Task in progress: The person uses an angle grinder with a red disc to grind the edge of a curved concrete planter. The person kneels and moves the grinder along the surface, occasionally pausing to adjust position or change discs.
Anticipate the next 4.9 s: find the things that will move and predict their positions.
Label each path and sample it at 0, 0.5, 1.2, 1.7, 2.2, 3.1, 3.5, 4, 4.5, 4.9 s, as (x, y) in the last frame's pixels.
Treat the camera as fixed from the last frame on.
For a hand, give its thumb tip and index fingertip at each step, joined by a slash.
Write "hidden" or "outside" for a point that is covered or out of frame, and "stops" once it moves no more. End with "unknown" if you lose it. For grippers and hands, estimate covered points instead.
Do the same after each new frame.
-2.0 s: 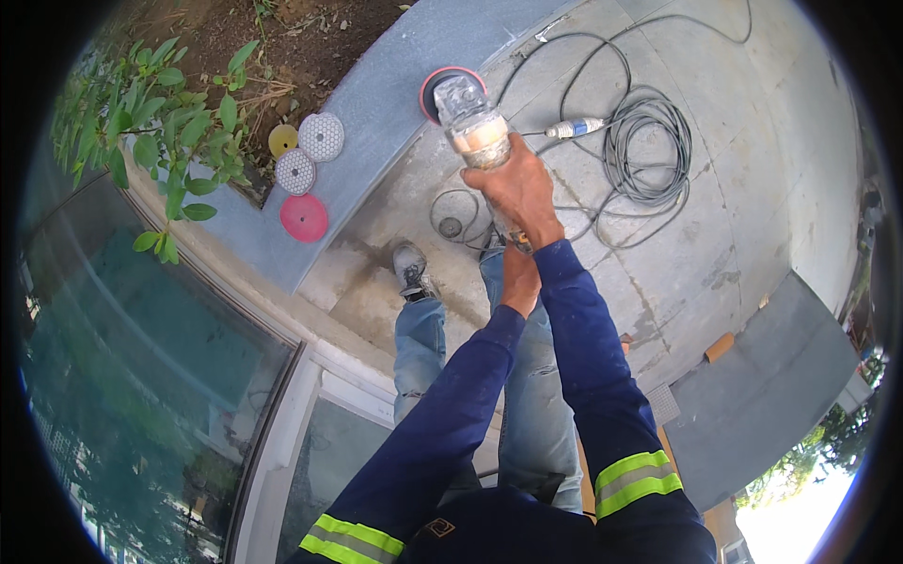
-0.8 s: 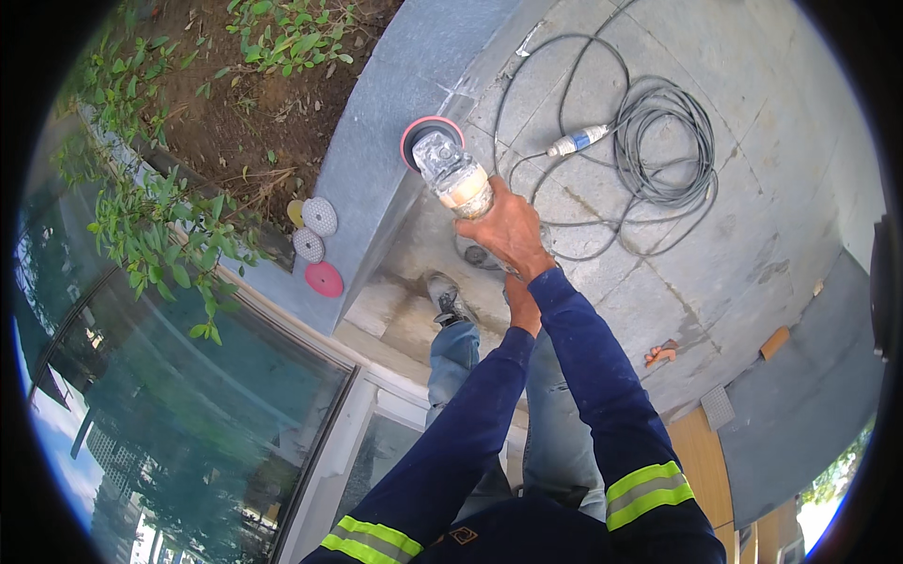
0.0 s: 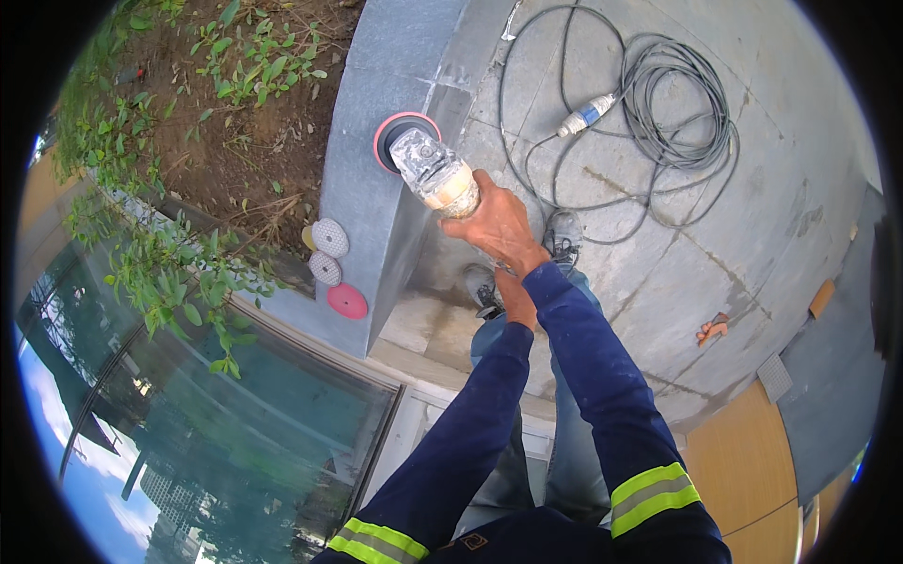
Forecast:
angle grinder with red disc: (454, 195) (460, 184) (451, 227) (472, 214) (485, 176) (480, 218) (497, 175) (479, 213) (473, 221) (499, 142)
left hand: (521, 256)/(518, 249) (534, 257)/(518, 245) (533, 280)/(527, 273) (554, 278)/(540, 267) (553, 261)/(551, 251) (563, 283)/(556, 270) (576, 258)/(561, 242) (563, 279)/(562, 272) (563, 283)/(559, 276) (578, 227)/(566, 217)
right hand: (445, 225)/(467, 187) (450, 218)/(473, 184) (442, 257)/(463, 222) (457, 249)/(482, 212) (463, 214)/(492, 178) (462, 252)/(488, 213) (471, 212)/(500, 177) (461, 248)/(486, 209) (458, 253)/(485, 214) (475, 178)/(504, 142)

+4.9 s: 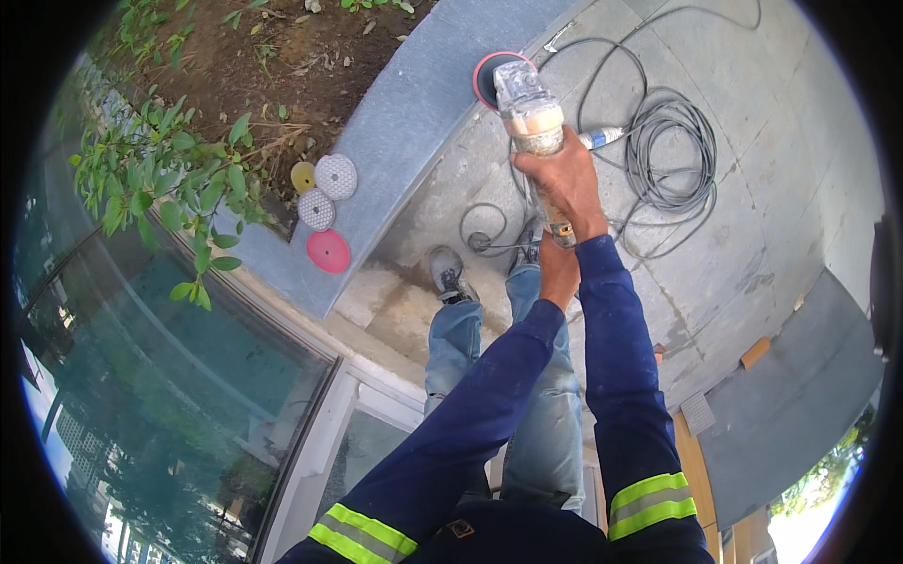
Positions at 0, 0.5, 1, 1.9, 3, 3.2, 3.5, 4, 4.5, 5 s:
angle grinder with red disc: (538, 137) (490, 244) (567, 285) (488, 193) (467, 156) (444, 172) (480, 144) (478, 153) (460, 167) (478, 156)
left hand: (580, 232)/(568, 221) (492, 361)/(471, 335) (441, 480)/(428, 473) (451, 267)/(433, 236) (448, 214)/(439, 202) (444, 227)/(433, 215) (457, 210)/(447, 197) (459, 213)/(449, 201) (447, 226)/(436, 212) (456, 217)/(445, 201)
right hand: (518, 160)/(544, 138) (464, 263)/(485, 232) (585, 279)/(567, 259) (493, 202)/(477, 178) (466, 180)/(461, 159) (441, 205)/(441, 180) (478, 164)/(475, 145) (472, 177)/(467, 156) (455, 192)/(453, 172) (470, 172)/(467, 154)

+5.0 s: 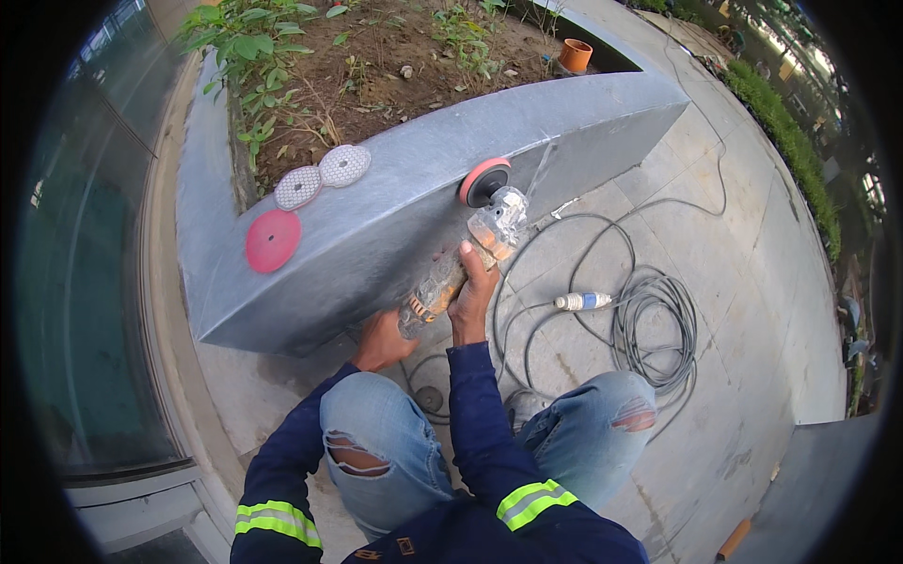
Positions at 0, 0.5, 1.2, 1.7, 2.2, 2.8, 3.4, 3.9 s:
angle grinder with red disc: (471, 254) (475, 253) (490, 243) (491, 238) (540, 237) (550, 288) (506, 290) (543, 249)
left hand: (415, 337)/(410, 317) (417, 335)/(413, 317) (429, 326)/(422, 309) (431, 329)/(426, 313) (461, 340)/(454, 308) (481, 107)/(454, 127) (472, 105)/(450, 128) (480, 105)/(453, 127)
right hand: (465, 245)/(465, 237) (467, 246)/(469, 236) (492, 231)/(487, 225) (488, 228)/(490, 221) (536, 227)/(538, 222) (520, 290)/(546, 278) (468, 300)/(503, 279) (514, 264)/(538, 245)

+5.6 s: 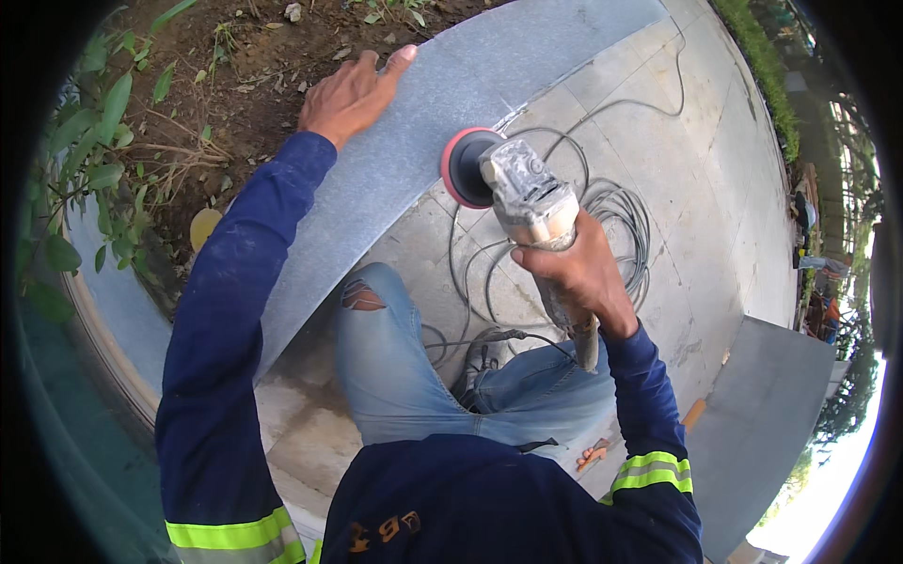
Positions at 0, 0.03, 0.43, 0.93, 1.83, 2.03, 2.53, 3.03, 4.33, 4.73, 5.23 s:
angle grinder with red disc: (543, 228) (532, 238) (530, 227) (498, 255) (572, 184) (551, 195) (589, 171) (601, 163) (569, 173) (586, 158) (535, 202)
left hand: (410, 57)/(369, 69) (409, 57)/(369, 69) (404, 54)/(368, 72) (401, 50)/(365, 63) (398, 52)/(362, 62) (397, 51)/(362, 60) (397, 51)/(365, 61) (401, 51)/(367, 63) (392, 50)/(359, 64) (391, 57)/(360, 59) (389, 48)/(360, 59)
right hand: (522, 255)/(533, 212) (514, 266)/(527, 220) (513, 256)/(527, 210) (487, 293)/(507, 241) (557, 210)/(561, 180) (540, 227)/(544, 184) (575, 194)/(577, 166) (583, 182)/(585, 157) (554, 200)/(554, 163) (576, 189)/(573, 159) (524, 241)/(530, 192)

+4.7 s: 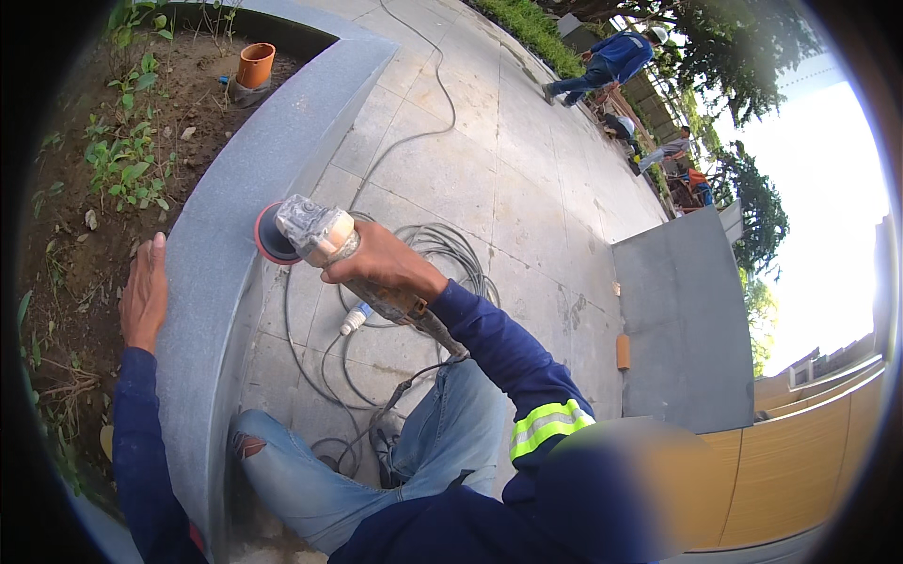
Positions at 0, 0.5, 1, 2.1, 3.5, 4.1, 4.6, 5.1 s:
angle grinder with red disc: (333, 243) (308, 306) (313, 302) (285, 340) (279, 315) (274, 333) stops
left hand: (163, 235)/(149, 239) (157, 230)/(148, 240) (162, 227)/(151, 239) (149, 226)/(133, 252) (143, 228)/(134, 245) (143, 230)/(132, 247) stops
right hand: (333, 276)/(328, 247) (311, 344)/(305, 297) (313, 340)/(303, 293) (273, 361)/(271, 329) (273, 336)/(265, 299) (269, 356)/(261, 313) (267, 357)/(259, 314) (271, 359)/(262, 320)

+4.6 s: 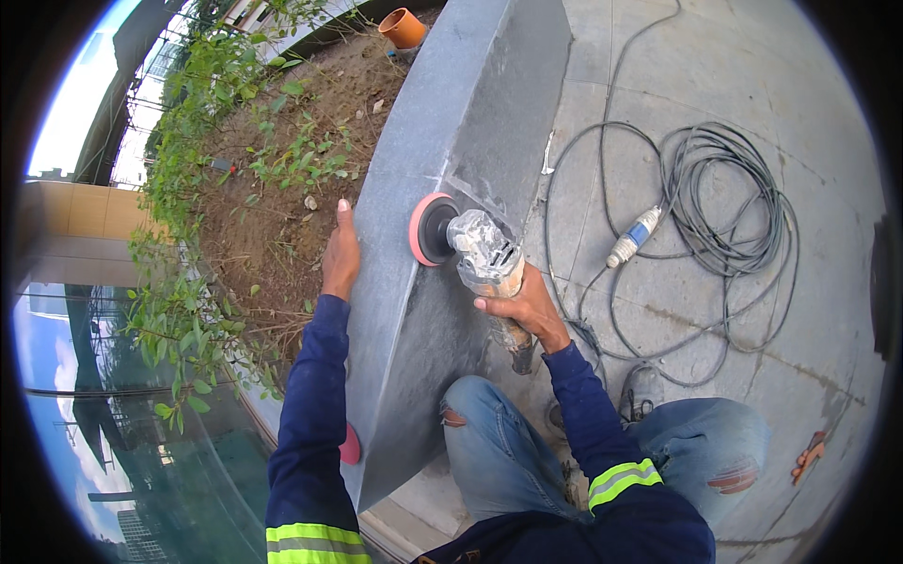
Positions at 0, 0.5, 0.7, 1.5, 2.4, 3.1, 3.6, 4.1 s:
angle grinder with red disc: (495, 276) (503, 277) (510, 258) (518, 242) (521, 269) (535, 230) (536, 192) (518, 174)
left hand: (340, 203)/(353, 216) (342, 203)/(349, 217) (344, 199)/(353, 217) (343, 199)/(354, 211) (347, 197)/(355, 216) (354, 199)/(364, 209) (356, 192)/(369, 203) (359, 203)/(369, 203)
right hand: (479, 300)/(484, 253) (489, 302)/(493, 260) (496, 284)/(498, 247) (506, 265)/(506, 235) (507, 295)/(509, 261) (520, 263)/(527, 218) (524, 230)/(526, 187) (524, 217)/(529, 176)

